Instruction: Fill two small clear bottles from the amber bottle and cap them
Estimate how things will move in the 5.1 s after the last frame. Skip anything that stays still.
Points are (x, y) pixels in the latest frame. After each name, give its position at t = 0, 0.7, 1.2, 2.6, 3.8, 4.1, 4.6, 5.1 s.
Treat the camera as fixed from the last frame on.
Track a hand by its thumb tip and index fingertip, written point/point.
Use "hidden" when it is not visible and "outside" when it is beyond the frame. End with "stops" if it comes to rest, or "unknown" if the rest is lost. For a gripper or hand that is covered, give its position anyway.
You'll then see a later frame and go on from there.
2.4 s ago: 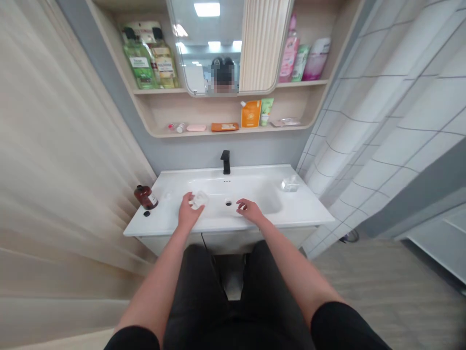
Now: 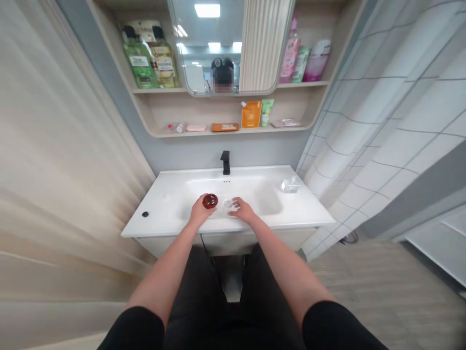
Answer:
left hand: (216, 209)/(209, 195) (216, 211)/(213, 196) (214, 211)/(215, 197) stops

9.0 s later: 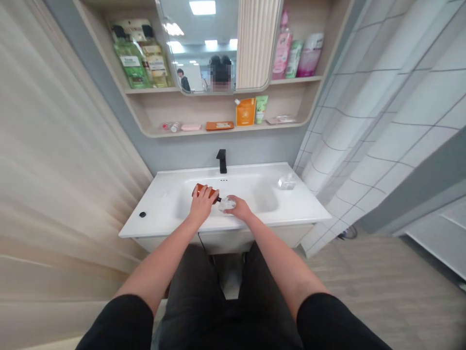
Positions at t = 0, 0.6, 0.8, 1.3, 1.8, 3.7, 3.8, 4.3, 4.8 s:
amber bottle with white label: (207, 193) (208, 191) (209, 190) (210, 187) (212, 183) (216, 182) (214, 185) (165, 192) (146, 195)
left hand: (210, 200)/(218, 191) (212, 198)/(220, 190) (212, 197)/(221, 189) (214, 195)/(223, 188) (218, 192)/(227, 186) (220, 193)/(231, 187) (218, 194)/(228, 185) (172, 191)/(157, 189) (151, 195)/(136, 190)

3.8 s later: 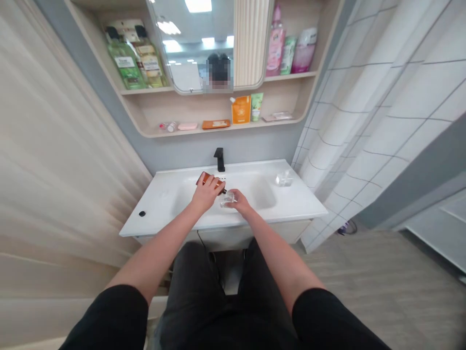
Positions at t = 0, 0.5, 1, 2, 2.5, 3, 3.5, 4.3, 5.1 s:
amber bottle with white label: (211, 183) (163, 191) (144, 195) stops
white pump cap with tube: (164, 195) (164, 195) (164, 195) (190, 194) (210, 191) (217, 199) stops
left hand: (215, 192)/(225, 183) (170, 191)/(156, 188) (150, 195)/(135, 190) (193, 193)/(194, 191) (214, 192)/(213, 191) (223, 197)/(220, 192) stops

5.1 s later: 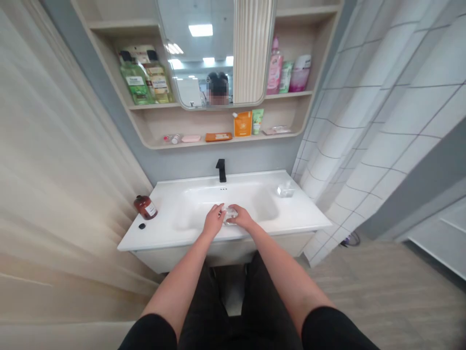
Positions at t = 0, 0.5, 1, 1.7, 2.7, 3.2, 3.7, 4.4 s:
small clear bottle: (230, 215) (230, 214) (229, 214) (230, 214) (230, 214) (230, 215) (230, 215) (289, 204)
white pump cap with tube: (222, 211) (222, 211) (222, 211) (222, 211) (222, 211) (222, 211) (222, 211) (291, 197)
left hand: (224, 211)/(226, 204) (224, 211)/(226, 204) (224, 214)/(227, 205) (224, 214)/(227, 204) (225, 213)/(226, 205) (226, 213)/(223, 204) (226, 215)/(225, 206) (209, 219)/(209, 217)
right hand: (227, 221)/(228, 208) (228, 222)/(227, 209) (227, 222)/(227, 209) (228, 222)/(227, 209) (227, 223)/(227, 209) (227, 223)/(227, 209) (228, 223)/(227, 210) (280, 202)/(294, 201)

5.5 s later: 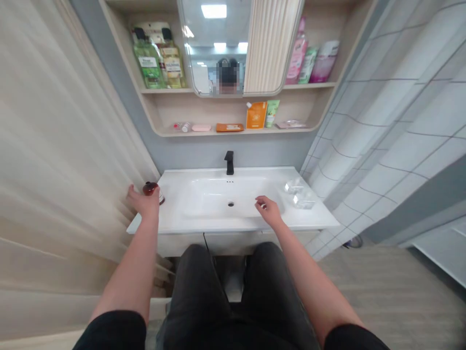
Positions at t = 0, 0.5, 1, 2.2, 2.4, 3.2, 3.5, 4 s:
amber bottle with white label: (154, 192) (196, 194) (237, 200) (229, 202) stops
small black screw cap: (150, 212) (150, 212) (150, 212) (220, 196) (221, 199) stops
left hand: (160, 189)/(135, 186) (200, 195)/(188, 185) (209, 202)/(208, 196) (219, 197)/(217, 196) (222, 198)/(219, 196) stops
right hand: (257, 205)/(255, 201) (240, 210)/(241, 201) (231, 208)/(236, 196) (229, 214)/(231, 198) stops

